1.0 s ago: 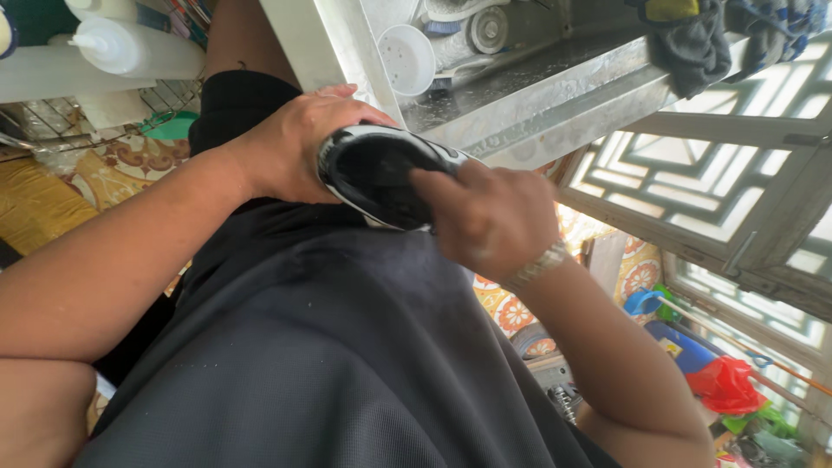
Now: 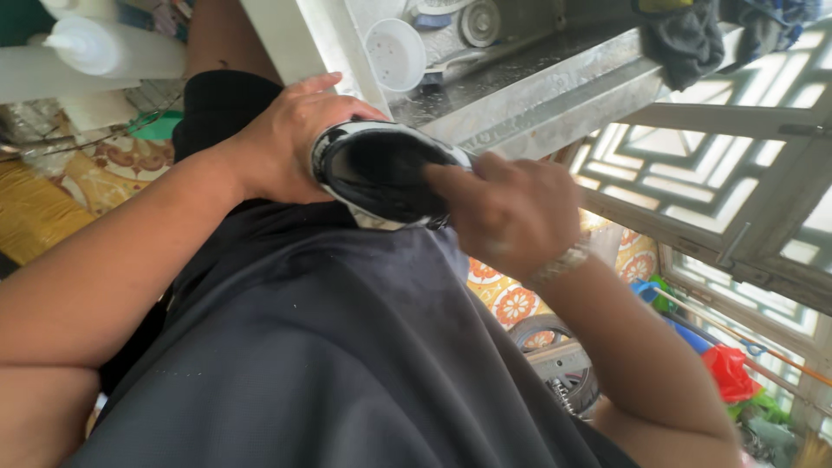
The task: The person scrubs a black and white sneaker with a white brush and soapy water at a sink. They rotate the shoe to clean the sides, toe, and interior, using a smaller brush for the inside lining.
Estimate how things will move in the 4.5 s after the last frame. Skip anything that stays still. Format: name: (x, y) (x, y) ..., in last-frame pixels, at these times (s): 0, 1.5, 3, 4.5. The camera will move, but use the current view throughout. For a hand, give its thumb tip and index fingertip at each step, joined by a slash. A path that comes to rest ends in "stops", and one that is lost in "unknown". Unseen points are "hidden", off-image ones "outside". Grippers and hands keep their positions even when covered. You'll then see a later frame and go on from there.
small black brush: (400, 166) (380, 167) (418, 175) (413, 174)
right hand: (456, 199)/(431, 175) (442, 201)/(411, 175) (456, 195)/(456, 193) (460, 215)/(433, 183)

